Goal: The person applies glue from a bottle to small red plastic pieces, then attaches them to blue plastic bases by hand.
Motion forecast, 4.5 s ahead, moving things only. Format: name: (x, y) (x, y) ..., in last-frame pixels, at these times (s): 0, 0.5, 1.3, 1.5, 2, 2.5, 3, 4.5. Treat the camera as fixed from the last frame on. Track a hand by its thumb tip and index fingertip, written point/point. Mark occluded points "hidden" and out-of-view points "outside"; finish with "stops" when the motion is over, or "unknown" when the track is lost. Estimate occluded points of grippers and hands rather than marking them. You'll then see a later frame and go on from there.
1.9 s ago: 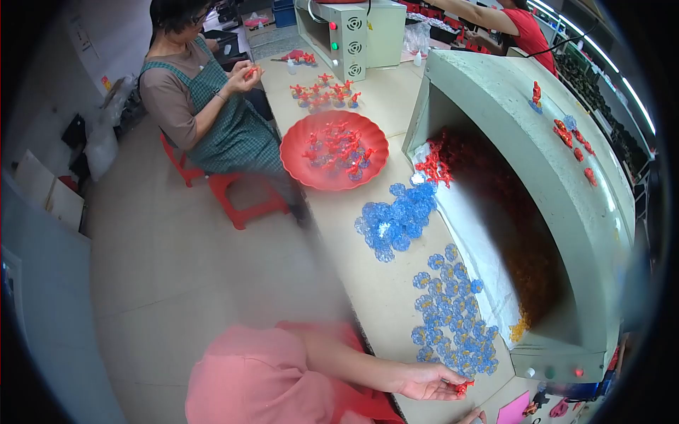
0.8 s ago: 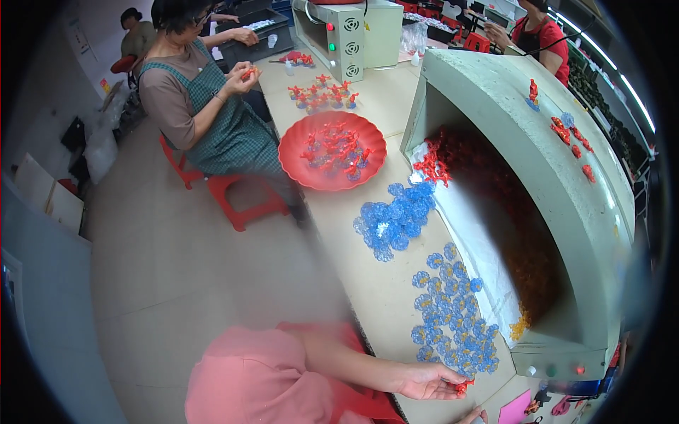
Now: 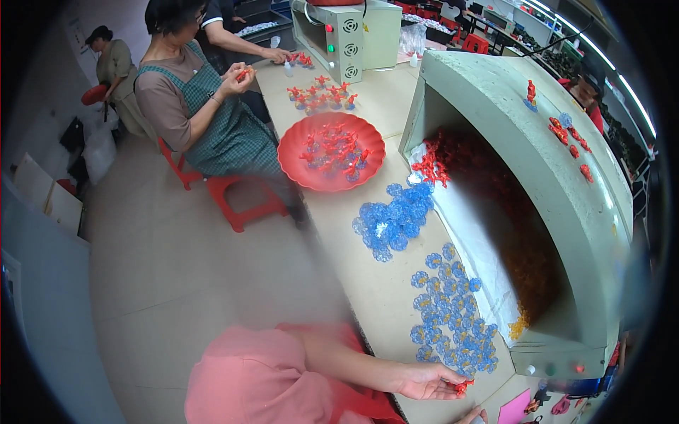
white glue bottle with purple nozzle: hidden (478, 422) (477, 422) (477, 422) outside (470, 421) (451, 389) (446, 422)
small red plastic figure: (464, 387) (464, 388) (462, 389) (462, 389) (459, 390) (453, 335) (465, 328) (451, 377)
round blue plastic base: hidden hidden hidden hidden (462, 377) (462, 377) hidden (452, 409)
left hand: (463, 378)/(468, 383) (462, 380)/(468, 385) (461, 382)/(468, 385) (461, 381)/(468, 386) (459, 382)/(465, 386) (448, 329)/(460, 333) (460, 323)/(473, 325) (449, 373)/(457, 370)
right hand: (479, 408)/(481, 413) (480, 406)/(484, 412) (481, 406)/(481, 411) (481, 406)/(481, 411) (481, 408)/(483, 412) (471, 410)/(475, 414) (448, 386)/(456, 384) (437, 407)/(449, 403)

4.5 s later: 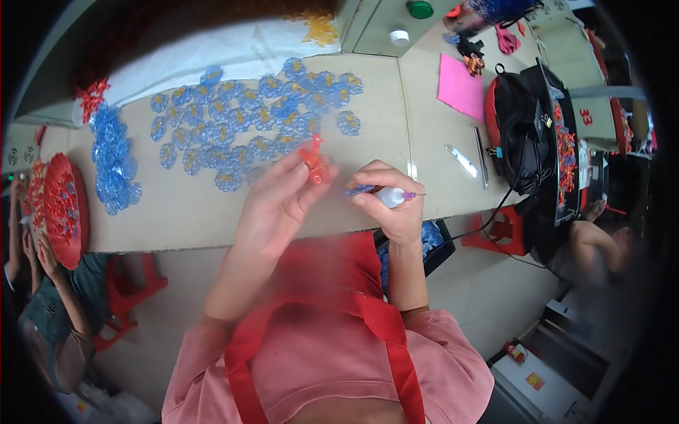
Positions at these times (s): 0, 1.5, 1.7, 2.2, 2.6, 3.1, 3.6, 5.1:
white glue bottle with purple nozzle: (392, 196) (373, 244) (364, 245) (377, 224) (365, 233) (362, 216) (354, 214) (367, 216)
small red plastic figure: (314, 161) (330, 176) (330, 175) (331, 173) (330, 174) (325, 163) (313, 167) (323, 164)
round blue plastic base: (361, 191) (342, 203) (337, 202) (343, 201) (338, 204) (333, 191) (314, 199) (342, 192)
left hand: (298, 167)/(313, 145) (321, 188)/(324, 168) (320, 187)/(324, 170) (320, 183)/(325, 166) (318, 183)/(322, 170) (318, 177)/(319, 163) (317, 178)/(317, 163) (316, 182)/(313, 159)
right hand: (357, 196)/(360, 179) (352, 208)/(360, 207) (346, 208)/(352, 208) (348, 198)/(356, 190) (348, 201)/(350, 198) (343, 194)/(346, 186) (338, 195)/(340, 186) (345, 193)/(349, 188)

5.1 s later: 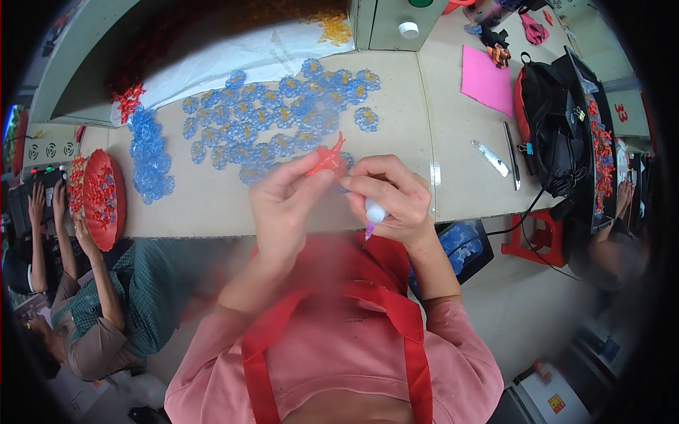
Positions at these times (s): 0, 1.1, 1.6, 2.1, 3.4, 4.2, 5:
white glue bottle with purple nozzle: (375, 211) (370, 198) (360, 206) (366, 217) (369, 211) (370, 253) (363, 246)
small red plastic figure: (330, 159) (323, 153) (321, 154) (312, 166) (320, 169) (318, 203) (314, 194)
round blue plastic base: (342, 185) (337, 179) (329, 186) (333, 196) (335, 199) (334, 236) (331, 229)
left hand: (323, 176)/(321, 154) (326, 169)/(326, 151) (324, 176)/(327, 157) (317, 185)/(317, 165) (316, 192)/(323, 163) (314, 231)/(324, 193) (313, 220)/(320, 193)
right hand: (353, 187)/(354, 181) (350, 183)/(344, 176) (344, 186)/(334, 179) (341, 197)/(341, 184) (335, 201)/(350, 178) (333, 230)/(349, 226) (336, 229)/(334, 214)

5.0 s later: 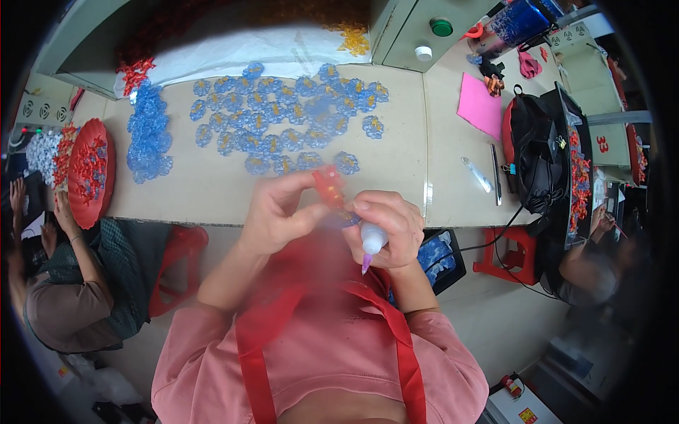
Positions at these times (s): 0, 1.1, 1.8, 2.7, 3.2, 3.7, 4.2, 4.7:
white glue bottle with purple nozzle: (372, 237) (389, 196) (390, 198) (385, 212) (387, 220) (382, 210) (389, 183) (396, 184)
small red plastic figure: (329, 187) (342, 158) (343, 158) (340, 167) (342, 171) (341, 164) (98, 171) hidden
round blue plastic base: (344, 219) (359, 183) (359, 184) (356, 197) (357, 203) (356, 193) (117, 174) hidden
left hand: (324, 211)/(334, 186) (338, 178)/(341, 157) (339, 179)/(345, 158) (331, 194)/(340, 160) (337, 197)/(345, 171) (338, 187)/(345, 167) (108, 175)/(100, 165) (98, 207)/(91, 207)
right hand: (345, 221)/(352, 204) (354, 189)/(381, 155) (355, 188)/(378, 155) (353, 195)/(375, 172) (355, 202)/(375, 181) (349, 199)/(370, 173) (365, 173)/(377, 146) (371, 172)/(382, 151)

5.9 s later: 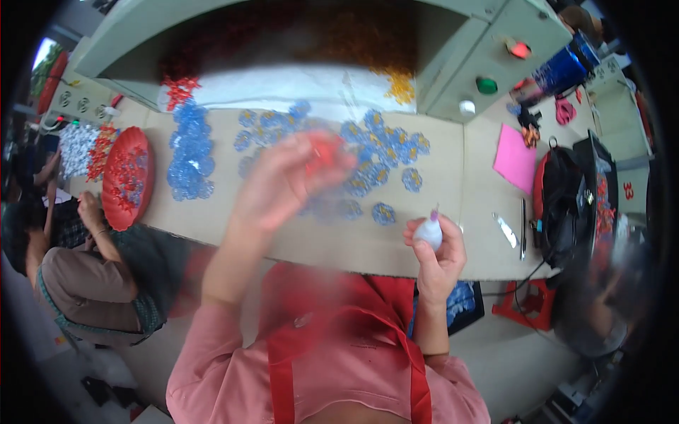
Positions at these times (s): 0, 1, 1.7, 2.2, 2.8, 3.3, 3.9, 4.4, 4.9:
white glue bottle with purple nozzle: (429, 233) (433, 234) (423, 291) (411, 297) (416, 297) (413, 290) (440, 237) (390, 222) (406, 228)
small red plastic figure: (326, 152) (388, 233) (374, 206) (364, 206) (363, 205) (347, 190) (331, 176) (322, 182) (346, 191)
left hand: (302, 144)/(329, 134) (375, 238)/(388, 223) (358, 207)/(371, 187) (349, 210)/(360, 182) (349, 210)/(359, 183) unknown
right hand: (415, 238)/(434, 213) (428, 241)/(444, 210) (398, 287)/(430, 269) (391, 286)/(411, 272) (395, 286)/(414, 272) (394, 281)/(415, 266) (429, 244)/(439, 220) (384, 221)/(392, 200) (401, 223)/(408, 205)

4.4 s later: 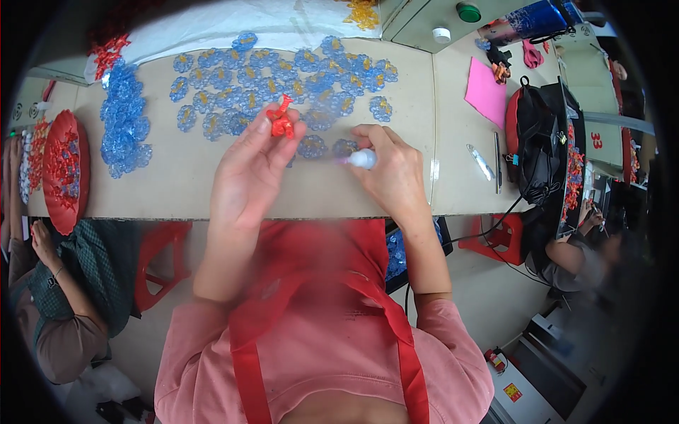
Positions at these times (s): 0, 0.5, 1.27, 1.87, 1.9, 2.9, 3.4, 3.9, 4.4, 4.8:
white glue bottle with purple nozzle: (362, 159) (380, 164) (417, 190) (418, 202) (418, 202) (420, 211) (423, 218) (422, 225) (414, 235) (408, 230)
small red plastic figure: (281, 119) (310, 126) (350, 158) (354, 163) (355, 164) (361, 168) (362, 168) (361, 169) (361, 172) (363, 167)
round blue plastic base: (344, 149) (367, 150) (379, 191) (376, 198) (376, 198) (372, 204) (373, 205) (372, 203) (369, 204) (367, 202)
left hand: (259, 124)/(277, 108) (294, 131)/(307, 114) (338, 167)/(337, 133) unknown
right hand: (354, 159)/(362, 134) (374, 160)/(380, 138) (385, 201)/(390, 181) (371, 206)/(388, 191) (372, 205)/(389, 189) (375, 201)/(388, 191) (384, 206)/(389, 192) (380, 205)/(394, 195) (380, 203)/(392, 196) (374, 198)/(386, 191)

